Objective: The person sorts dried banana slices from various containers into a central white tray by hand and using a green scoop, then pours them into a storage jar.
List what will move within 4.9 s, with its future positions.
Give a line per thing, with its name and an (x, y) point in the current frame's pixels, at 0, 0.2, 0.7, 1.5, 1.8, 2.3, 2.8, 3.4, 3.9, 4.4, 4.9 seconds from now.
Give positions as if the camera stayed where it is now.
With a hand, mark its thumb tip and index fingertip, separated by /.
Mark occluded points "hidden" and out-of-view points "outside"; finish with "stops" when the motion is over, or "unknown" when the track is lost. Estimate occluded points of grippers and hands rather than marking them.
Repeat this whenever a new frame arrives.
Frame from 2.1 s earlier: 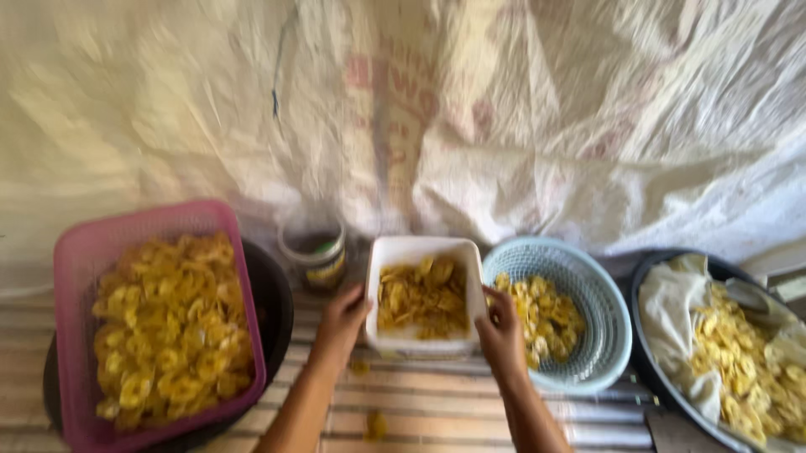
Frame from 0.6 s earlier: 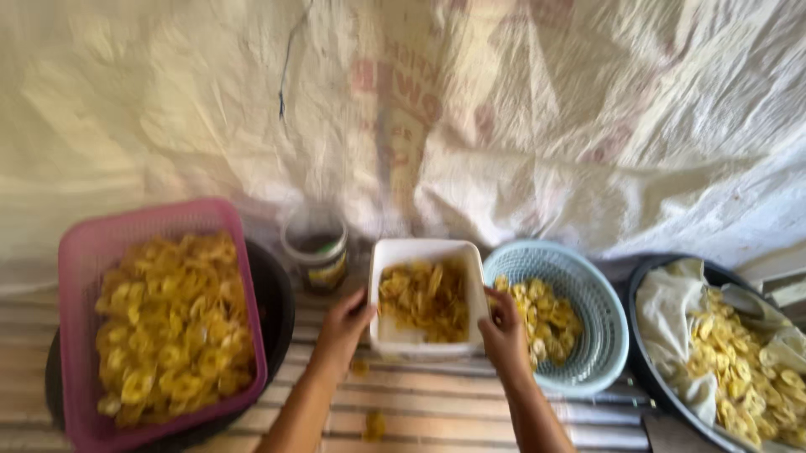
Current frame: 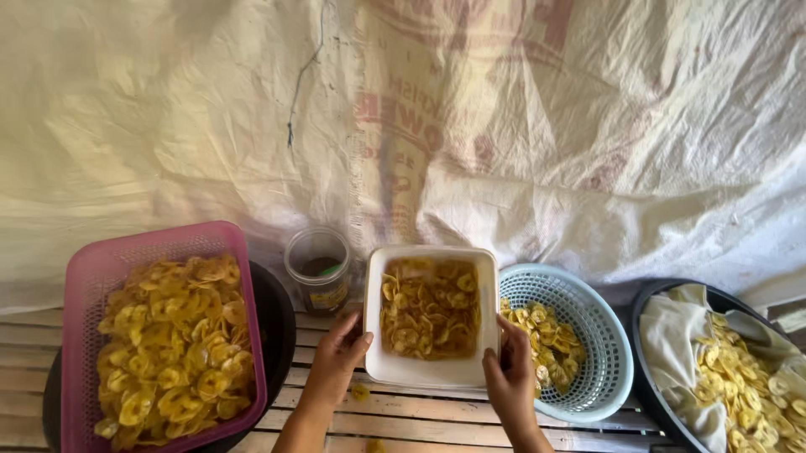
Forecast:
left hand: (372, 323)/(368, 300) (373, 333)/(371, 311) (372, 324)/(370, 303) (375, 323)/(371, 299) (374, 330)/(371, 307) (371, 336)/(368, 313) (369, 330)/(368, 308) (372, 348)/(371, 327) (370, 346)/(368, 326) (369, 350)/(366, 330) (367, 343)/(365, 325)

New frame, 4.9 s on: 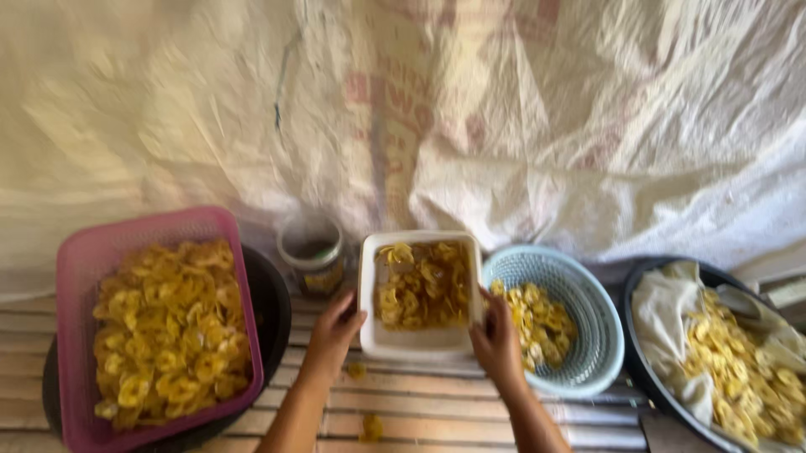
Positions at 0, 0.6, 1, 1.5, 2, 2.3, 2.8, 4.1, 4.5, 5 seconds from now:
left hand: (364, 320)/(362, 302) (369, 319)/(368, 298) (366, 328)/(364, 305) (368, 317)/(368, 293) (370, 317)/(367, 292) (368, 318)/(367, 298) (367, 320)/(365, 300) (365, 317)/(366, 295) (369, 309)/(368, 283) (370, 306)/(368, 280)
right hand: (478, 326)/(481, 290) (483, 334)/(484, 298) (481, 325)/(484, 290) (482, 324)/(491, 287) (483, 323)/(493, 289) (479, 322)/(481, 291) (479, 322)/(482, 289) (479, 331)/(481, 299) (485, 327)/(498, 290) (486, 327)/(498, 291)

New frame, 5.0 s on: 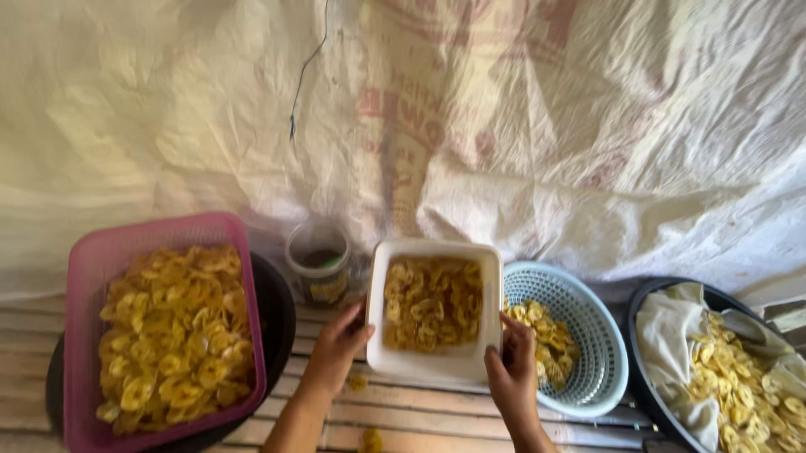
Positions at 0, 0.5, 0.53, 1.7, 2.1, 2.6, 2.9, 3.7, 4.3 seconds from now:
white square plastic tub: (435, 310) (433, 313) (434, 313) (426, 321) (431, 312) (434, 308) (431, 314) (431, 311) (434, 331)
left hand: (375, 322)/(372, 297) (374, 322)/(374, 293) (373, 329)/(374, 301) (371, 328)/(369, 307) (372, 338)/(371, 314) (374, 333)/(374, 306) (376, 340)/(376, 318) (376, 333)/(372, 310) (377, 335)/(376, 310)
right hand: (490, 347)/(503, 311) (490, 352)/(502, 317) (487, 354)/(496, 319) (484, 349)/(486, 314) (486, 350)/(494, 313) (487, 350)/(499, 313) (487, 350)/(491, 315) (488, 345)/(491, 312) (492, 362)/(499, 325)

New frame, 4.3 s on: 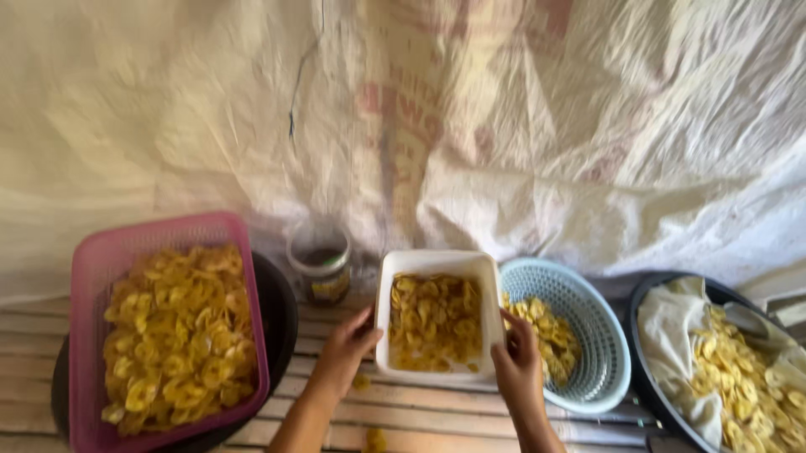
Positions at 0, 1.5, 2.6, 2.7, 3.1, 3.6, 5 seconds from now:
white square plastic tub: (438, 316) (436, 313) (436, 302) (436, 299) (436, 299) (436, 308) (437, 295)

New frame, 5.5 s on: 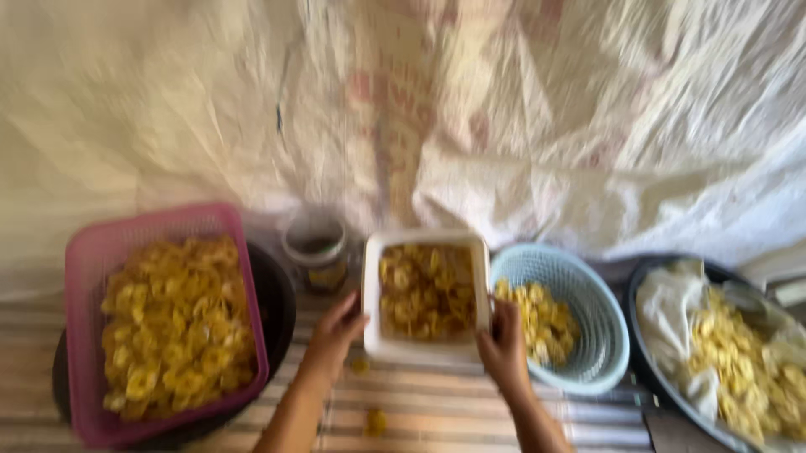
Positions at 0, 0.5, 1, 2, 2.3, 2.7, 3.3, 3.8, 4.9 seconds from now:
white square plastic tub: (426, 294) (536, 265) (649, 262) (626, 285) (634, 295) (649, 291) (439, 277) (422, 305) (426, 301)
left hand: (366, 320)/(363, 298) (452, 288)/(451, 242) (490, 320)/(490, 310) (492, 308)/(494, 308) (495, 310)/(496, 311) (494, 316)/(497, 316) (391, 282)/(386, 277) (380, 309)/(374, 305) (379, 307)/(374, 301)
right hand: (482, 330)/(490, 298) (591, 288)/(602, 260) (672, 296)/(675, 267) (641, 332)/(616, 316) (642, 350)/(630, 332) (686, 351)/(688, 320) (518, 286)/(528, 260) (703, 350)/(774, 356) (746, 346)/(769, 354)

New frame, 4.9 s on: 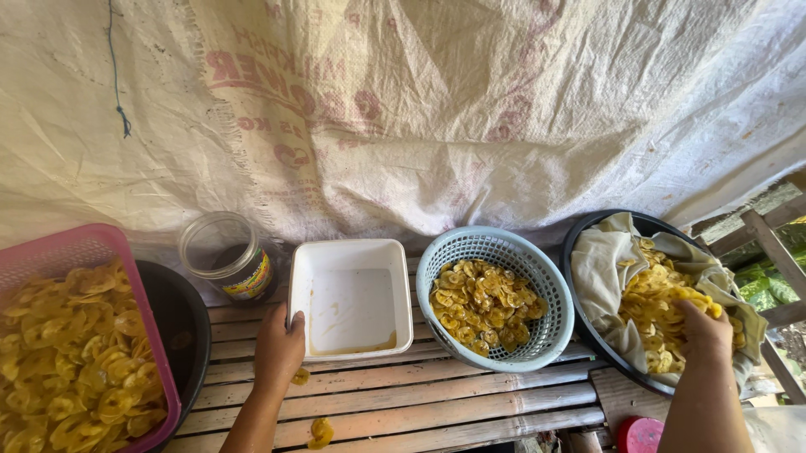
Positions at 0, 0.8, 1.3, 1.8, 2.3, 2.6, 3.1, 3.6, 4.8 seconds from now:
handful of dried banana slices: (699, 308) (392, 273) (350, 310) stops
off-white lining cloth: (601, 271) (601, 271) (601, 271) (599, 271) (614, 276) (613, 273) (611, 257) (665, 273) (563, 255)
right hand: (675, 298)/(696, 302) (379, 263)/(383, 255) (364, 307)/(356, 296) (627, 250)/(628, 240) (709, 282)/(713, 287) (640, 291)/(656, 293) (655, 201)/(651, 190) (788, 242)/(793, 235) (613, 270)/(651, 254)

